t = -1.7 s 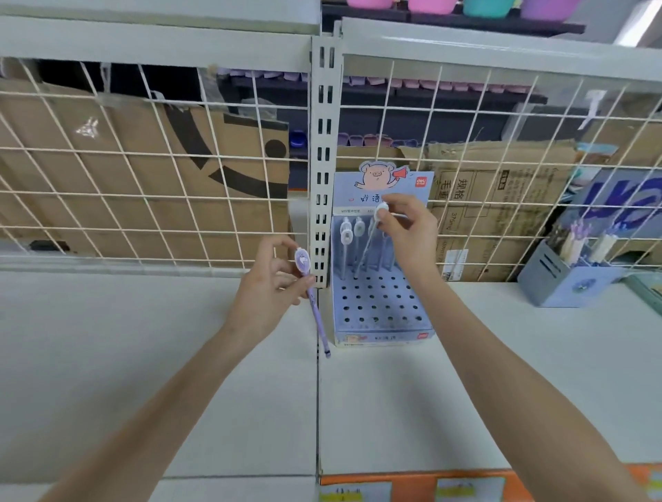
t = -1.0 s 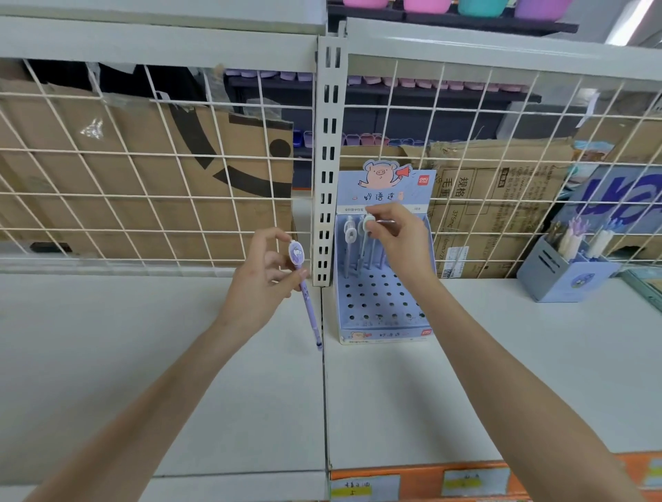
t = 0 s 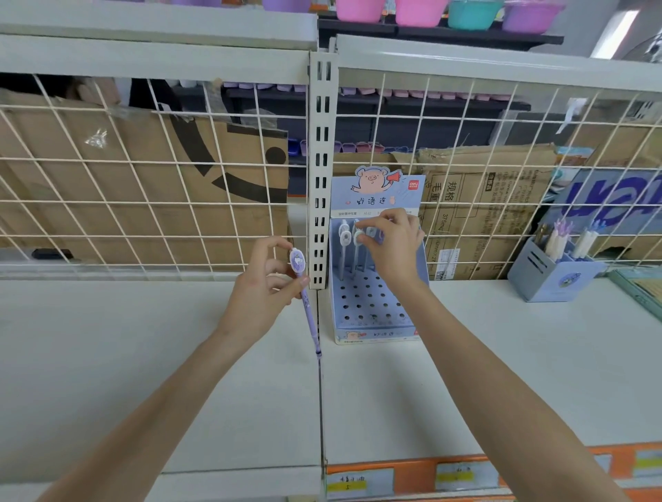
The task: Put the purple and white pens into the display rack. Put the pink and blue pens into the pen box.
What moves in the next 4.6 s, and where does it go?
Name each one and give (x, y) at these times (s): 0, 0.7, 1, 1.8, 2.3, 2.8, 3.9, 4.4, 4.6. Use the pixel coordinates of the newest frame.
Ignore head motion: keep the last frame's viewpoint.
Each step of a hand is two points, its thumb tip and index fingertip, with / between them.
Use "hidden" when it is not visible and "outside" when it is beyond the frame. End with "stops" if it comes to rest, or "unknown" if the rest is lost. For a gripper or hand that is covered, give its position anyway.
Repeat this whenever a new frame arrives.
purple pen with oval topper: (307, 302) (367, 311) (386, 263) (379, 244) (377, 247) (370, 251) stops
left hand: (309, 276)/(296, 251) (377, 286)/(358, 244) (373, 283)/(361, 256) (366, 332)/(371, 304) (366, 332)/(371, 304) (365, 334)/(370, 306) (367, 338)/(375, 305) (65, 334)/(69, 306) outside
right hand: (358, 236)/(357, 226) (370, 270)/(366, 253) (397, 234)/(400, 223) (381, 225)/(385, 215) (378, 230)/(380, 219) (373, 238)/(372, 230) (374, 238)/(374, 221) (252, 280)/(239, 260) (142, 304)/(120, 285)

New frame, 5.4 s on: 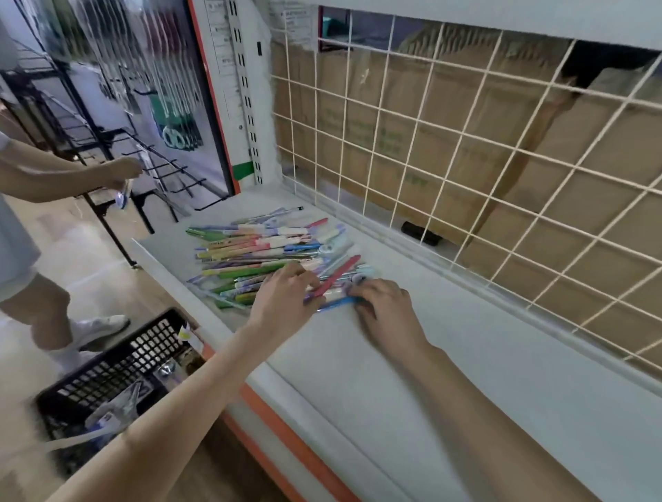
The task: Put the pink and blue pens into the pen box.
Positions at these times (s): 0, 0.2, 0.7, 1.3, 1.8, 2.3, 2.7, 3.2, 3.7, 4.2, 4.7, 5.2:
slim pink pen: (335, 276) (333, 273) (338, 253) (419, 293) (559, 369) outside hidden hidden hidden hidden hidden hidden
slim blue pen: (341, 302) (344, 308) (367, 264) (436, 302) (630, 416) hidden hidden hidden hidden hidden hidden hidden
left hand: (322, 292)/(316, 281) (314, 286)/(313, 282) (320, 225)/(323, 226) (412, 256)/(414, 258) (580, 372)/(584, 350) outside unknown
right hand: (359, 303)/(345, 287) (358, 303)/(350, 295) (377, 279)/(376, 276) (432, 313)/(438, 309) (596, 417)/(605, 417) unknown

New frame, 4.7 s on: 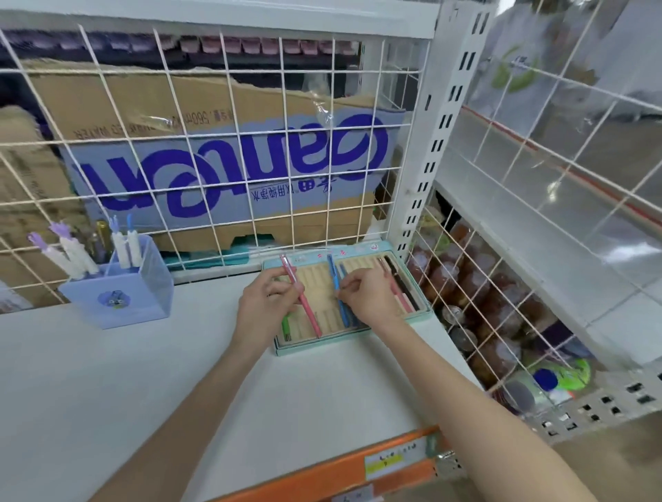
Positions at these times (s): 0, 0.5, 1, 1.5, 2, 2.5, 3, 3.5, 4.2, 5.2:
slim pink pen: (302, 296) (290, 297) (286, 295) (294, 292) (293, 292) (294, 291) (345, 267) (386, 274) (386, 283) (385, 285)
slim blue pen: (338, 290) (333, 285) (328, 283) (330, 281) (329, 279) (331, 277) (371, 307) stops
left hand: (300, 284)/(293, 272) (287, 284)/(280, 271) (282, 282)/(276, 270) (292, 279)/(287, 267) (290, 279)/(285, 268) (292, 278)/(286, 266) (347, 255)/(326, 217) (389, 264)/(376, 235) (387, 275)/(375, 247) (380, 280)/(366, 248)
right hand: (338, 294)/(340, 289) (340, 293)/(336, 289) (329, 289)/(331, 274) (330, 295)/(334, 286) (332, 295)/(332, 285) (331, 290)/(332, 277) (410, 258)/(403, 241) (413, 314)/(402, 293) (423, 325)/(400, 308) (413, 335)/(397, 320)

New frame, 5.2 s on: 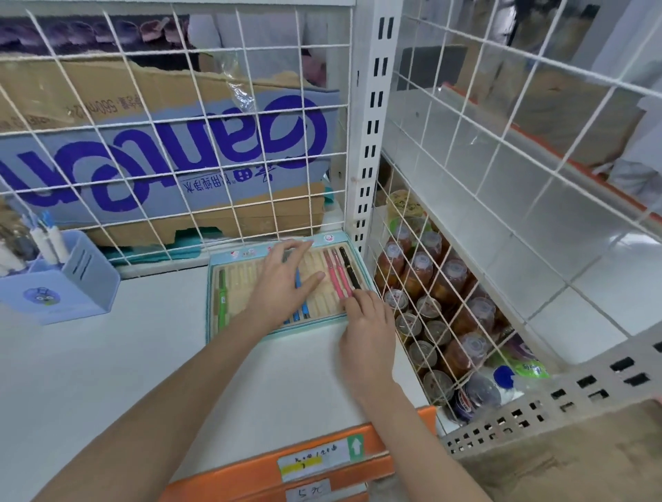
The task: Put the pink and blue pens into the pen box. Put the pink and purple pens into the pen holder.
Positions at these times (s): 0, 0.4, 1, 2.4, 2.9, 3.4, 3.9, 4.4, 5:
left hand: (322, 273)/(312, 240) (132, 337)/(133, 310) outside unknown
right hand: (356, 331)/(342, 315) (245, 313)/(230, 291) outside unknown

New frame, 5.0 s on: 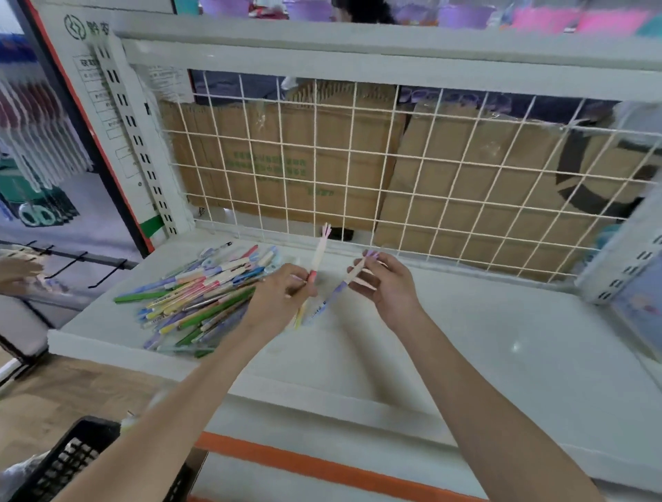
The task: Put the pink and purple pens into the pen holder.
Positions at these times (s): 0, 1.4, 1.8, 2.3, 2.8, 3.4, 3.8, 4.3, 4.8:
pink, white and yellow bunny pen: (313, 273) outside outside outside outside outside outside outside outside
purple and white bunny pen: (342, 286) outside outside outside outside outside outside hidden hidden
left hand: (317, 279)/(310, 283) outside outside outside outside outside outside outside outside
right hand: (365, 261)/(361, 258) outside outside outside outside outside outside outside outside

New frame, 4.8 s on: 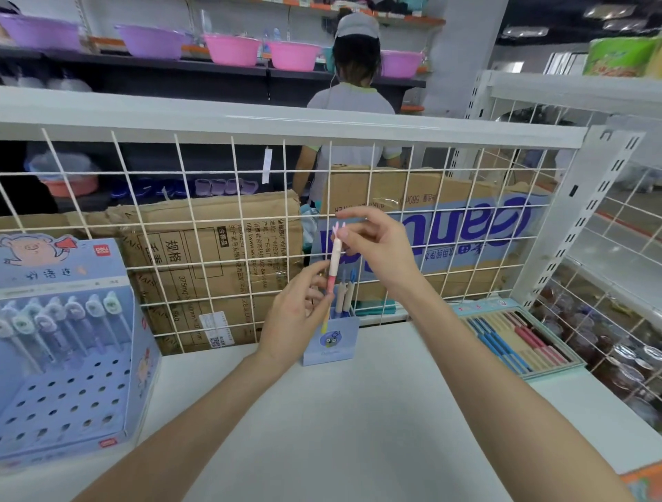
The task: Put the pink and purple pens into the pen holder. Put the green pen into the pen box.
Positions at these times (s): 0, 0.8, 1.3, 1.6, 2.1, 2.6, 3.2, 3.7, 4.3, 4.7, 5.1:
pink, white and yellow bunny pen: (332, 275) (337, 277) (335, 290) (326, 300) (326, 300) hidden hidden hidden hidden hidden hidden
left hand: (331, 291)/(331, 261) (318, 346)/(323, 307) (308, 357)/(321, 305) (308, 362)/(320, 312) (126, 482)/(120, 432) outside unknown
right hand: (340, 231)/(336, 218) (339, 245)/(341, 240) (343, 267)/(336, 268) (343, 290)/(332, 261) (202, 440)/(178, 408) outside unknown

